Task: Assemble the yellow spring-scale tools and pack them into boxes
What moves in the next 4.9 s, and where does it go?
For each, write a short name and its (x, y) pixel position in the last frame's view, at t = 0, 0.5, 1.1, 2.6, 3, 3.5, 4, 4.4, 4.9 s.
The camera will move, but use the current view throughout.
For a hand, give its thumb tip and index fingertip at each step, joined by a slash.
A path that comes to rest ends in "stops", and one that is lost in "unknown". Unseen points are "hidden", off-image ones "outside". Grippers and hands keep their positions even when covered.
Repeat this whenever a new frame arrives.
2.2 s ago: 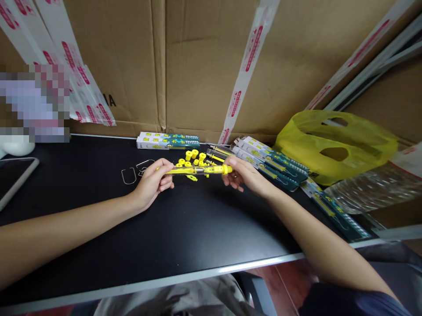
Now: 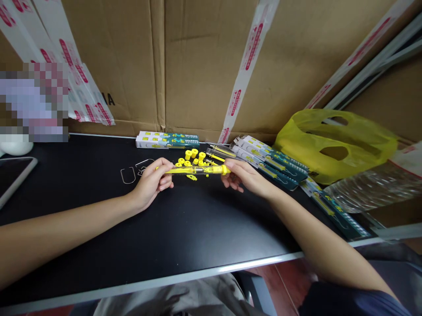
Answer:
right hand: (224, 164)/(227, 176) (224, 163)/(227, 177) (223, 165)/(228, 175) (220, 176)/(222, 170) stops

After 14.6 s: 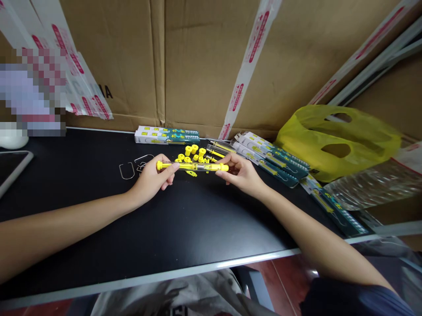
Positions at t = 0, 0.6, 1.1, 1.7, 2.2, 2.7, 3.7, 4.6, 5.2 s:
yellow spring scale: (193, 166) (193, 167) (193, 167) (192, 166) (193, 167) (193, 167) (195, 163) (198, 163) (177, 152)
left hand: (179, 164)/(169, 170) (178, 164)/(169, 170) (179, 164)/(169, 170) (179, 164)/(170, 170) (179, 164)/(169, 169) (179, 164)/(170, 170) (178, 157)/(170, 168) (180, 162)/(175, 172) (174, 159)/(181, 167)
right hand: (215, 175)/(221, 169) (215, 174)/(220, 168) (215, 174)/(220, 169) (215, 174)/(219, 169) (217, 174)/(223, 168) (217, 174)/(224, 167) (218, 174)/(226, 162) (222, 167)/(227, 160) (217, 167)/(221, 143)

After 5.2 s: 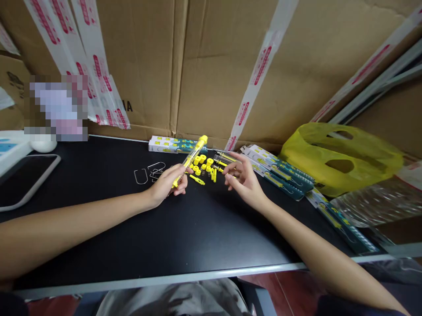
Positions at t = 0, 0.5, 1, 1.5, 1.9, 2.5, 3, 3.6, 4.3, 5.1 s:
yellow spring scale: (190, 161) (194, 163) (200, 172) (203, 178) (204, 181) (204, 181) (202, 178) (207, 183) (201, 194) (178, 203)
metal wire loop handle: (156, 167) (156, 167) (156, 167) (156, 167) (154, 166) (153, 168) (195, 153) (219, 182) (217, 193) (216, 184)
left hand: (187, 167)/(193, 174) (191, 176)/(186, 177) (193, 176)/(196, 179) (198, 186)/(193, 190) (199, 189)/(199, 188) (199, 188)/(198, 190) (195, 183)/(195, 190) (201, 191)/(200, 195) (210, 194)/(206, 201) (199, 183)/(195, 186)
right hand: (226, 176)/(230, 154) (214, 190)/(206, 183) (209, 189)/(201, 182) (170, 170)/(162, 170) (162, 164)/(161, 167) (161, 172)/(160, 172) (204, 145)/(200, 147) (231, 174)/(220, 170) (221, 183)/(210, 180) (214, 178)/(215, 181)

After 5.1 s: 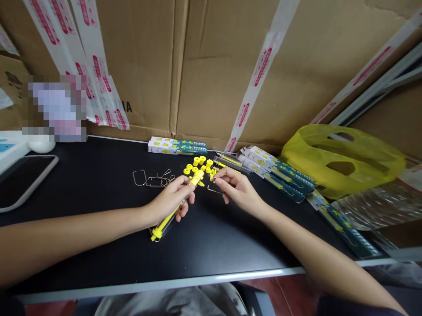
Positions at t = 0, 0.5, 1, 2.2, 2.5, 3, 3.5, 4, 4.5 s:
yellow spring scale: (177, 205) (177, 216) (174, 220) (177, 217) (178, 216) (176, 214) (174, 211) (172, 210) (181, 215)
metal wire loop handle: (215, 186) (210, 192) (209, 197) (212, 184) (214, 184) (216, 184) (215, 185) (215, 182) (220, 184)
left hand: (198, 185)/(194, 188) (200, 196)/(200, 197) (201, 198)/(199, 201) (202, 185)/(197, 196) (201, 184)/(197, 194) (202, 185)/(197, 196) (200, 186)/(194, 204) (197, 185)/(184, 209) (203, 195)/(204, 201)
right hand: (214, 179)/(215, 183) (209, 190)/(209, 191) (206, 192)/(204, 194) (200, 191)/(208, 191) (201, 190)/(208, 196) (202, 191)/(212, 194) (203, 195)/(211, 199) (206, 193)/(211, 197) (212, 189)/(211, 183)

